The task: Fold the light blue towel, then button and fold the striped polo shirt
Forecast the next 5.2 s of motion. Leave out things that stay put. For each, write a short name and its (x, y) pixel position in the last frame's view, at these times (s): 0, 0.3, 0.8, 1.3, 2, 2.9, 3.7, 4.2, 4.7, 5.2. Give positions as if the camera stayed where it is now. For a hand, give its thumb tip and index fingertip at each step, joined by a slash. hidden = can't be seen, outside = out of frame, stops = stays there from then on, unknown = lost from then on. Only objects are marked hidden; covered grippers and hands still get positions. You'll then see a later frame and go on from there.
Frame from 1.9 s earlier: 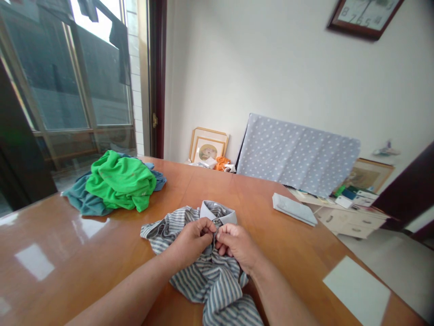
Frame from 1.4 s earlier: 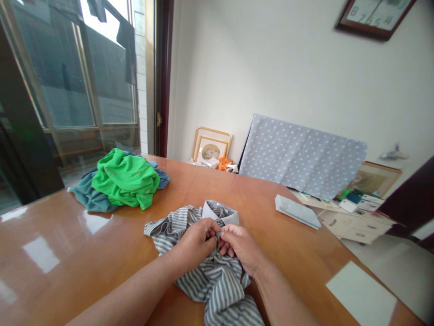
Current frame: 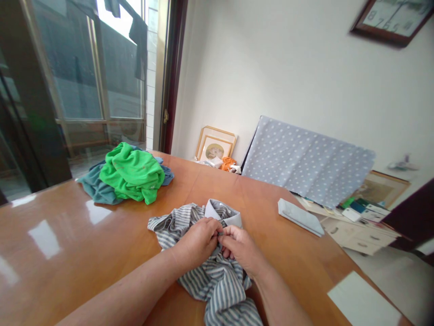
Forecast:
grey and white striped polo shirt: (211, 267) (210, 265) (207, 261) (207, 258) stops
left hand: (214, 239)/(221, 238) (214, 238)/(220, 238) (215, 236)/(218, 237) (215, 231)/(215, 232) (221, 225)/(217, 237) (215, 231)/(214, 227) (223, 230)/(217, 231) (222, 230)/(216, 232) (217, 233)/(215, 234) (222, 232)/(218, 235)
right hand: (220, 238)/(220, 240) (219, 239)/(218, 239) (222, 238)/(218, 240) (224, 234)/(222, 237) (213, 247)/(213, 248) (225, 230)/(221, 229) (222, 232)/(225, 235) (222, 233)/(224, 235) (222, 236)/(224, 238) (224, 233)/(225, 235)

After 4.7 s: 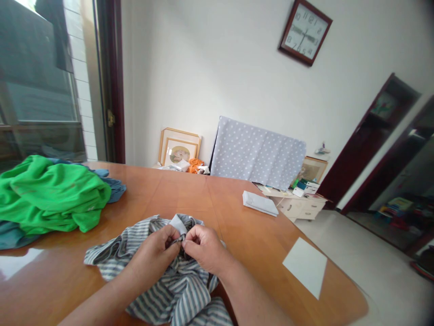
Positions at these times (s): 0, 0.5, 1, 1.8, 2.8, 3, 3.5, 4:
grey and white striped polo shirt: (170, 274) (171, 275) (174, 277) (180, 273) (173, 267) (170, 267) (184, 256) (183, 251)
left hand: (180, 244)/(178, 246) (184, 242)/(180, 246) (174, 237)/(174, 228) (169, 247)/(168, 252) (147, 211)/(144, 209) (151, 213)/(147, 217) (162, 260)/(165, 238) (134, 208)/(137, 211)
right hand: (185, 246)/(187, 247) (187, 242)/(189, 243) (215, 215)/(213, 228) (246, 205)/(242, 212) (224, 209)/(219, 209) (203, 242)/(204, 241) (229, 208)/(229, 210) (234, 210)/(237, 216)

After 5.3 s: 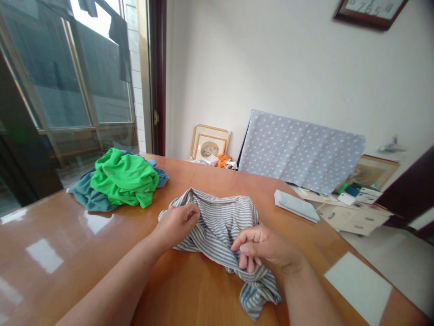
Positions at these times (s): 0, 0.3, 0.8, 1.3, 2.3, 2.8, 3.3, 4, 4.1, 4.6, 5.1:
grey and white striped polo shirt: (220, 234) (220, 233) (219, 235) (220, 235) (217, 235) (212, 230) (213, 238) (214, 248) (214, 248) (212, 241) (219, 242)
left hand: (198, 215)/(196, 221) (203, 221)/(201, 226) (210, 265)/(217, 244) (214, 226)/(209, 237) (214, 224)/(205, 233) (173, 196)/(176, 194) unknown
right hand: (240, 251)/(234, 253) (231, 268)/(230, 255) (230, 251)/(234, 247) (235, 228)/(236, 234) (226, 241)/(230, 244) (263, 245)/(260, 247) (269, 272)/(252, 275) (230, 222)/(232, 229) (243, 215)/(244, 219) (282, 203)/(280, 201) (284, 201)/(282, 196)

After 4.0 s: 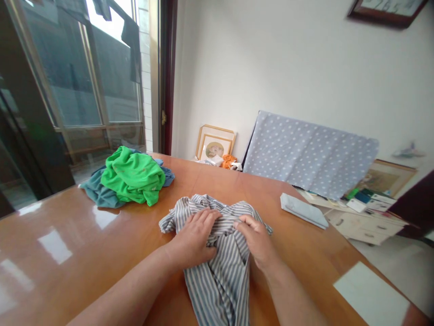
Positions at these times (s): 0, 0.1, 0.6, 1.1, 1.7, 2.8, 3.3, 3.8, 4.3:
grey and white striped polo shirt: (218, 249) (218, 249) (217, 242) (224, 243) (219, 242) (218, 240) (215, 243) (216, 241) (221, 242)
left hand: (211, 248)/(222, 218) (204, 248)/(220, 217) (184, 231)/(198, 205) (205, 225)/(207, 207) (192, 204)/(190, 210) (180, 195)/(181, 198) (204, 209)/(204, 211) (208, 237)/(207, 238) (191, 195)/(190, 200)
right hand: (235, 224)/(237, 231) (249, 217)/(250, 221) (290, 206)/(287, 204) (292, 204)/(289, 199) (292, 203)/(277, 196) (279, 206)/(273, 204) (237, 226)/(243, 210) (262, 211)/(261, 213) (288, 209)/(287, 210)

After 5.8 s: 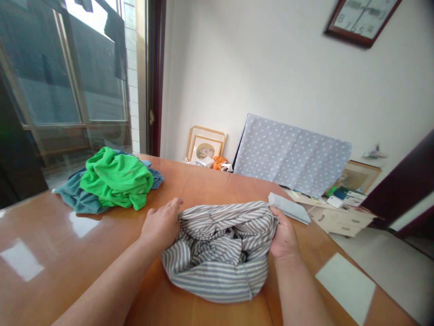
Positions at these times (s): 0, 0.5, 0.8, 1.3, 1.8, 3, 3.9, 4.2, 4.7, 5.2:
grey and white striped polo shirt: (219, 251) (214, 241) (215, 239) (211, 240) (211, 240) (218, 240) (211, 239) (208, 238) (205, 237) (205, 239)
left hand: (174, 223)/(183, 205) (174, 210)/(174, 195) (208, 225)/(210, 221) (185, 200)/(186, 204) (166, 195)/(169, 192) (193, 206)/(189, 203) (186, 200)/(187, 199) (179, 196)/(182, 195) (173, 195)/(179, 193) (172, 197)/(176, 195)
right hand: (267, 208)/(261, 208) (263, 205)/(258, 205) (258, 206)/(257, 204) (230, 226)/(229, 221) (231, 223)/(233, 221) (269, 203)/(267, 200) (254, 206)/(241, 199) (232, 218)/(231, 208) (230, 226)/(228, 215) (227, 229)/(226, 227)

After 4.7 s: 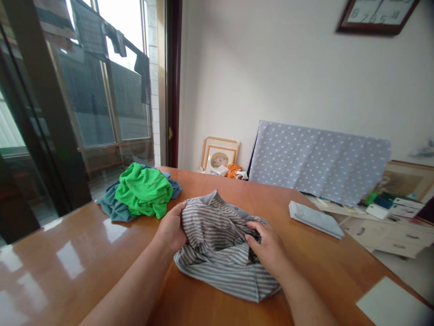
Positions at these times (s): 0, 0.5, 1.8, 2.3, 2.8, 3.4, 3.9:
left hand: (191, 204)/(196, 203) (190, 206)/(194, 205) (202, 206)/(200, 213) (181, 198)/(182, 200) (178, 197)/(176, 203) (176, 195)/(177, 204) (229, 240)/(227, 237)
right hand: (247, 236)/(245, 224) (245, 240)/(244, 238) (249, 230)/(248, 225) (258, 226)/(257, 228) (270, 220)/(270, 220) (269, 220)/(270, 221) (259, 224)/(258, 223)

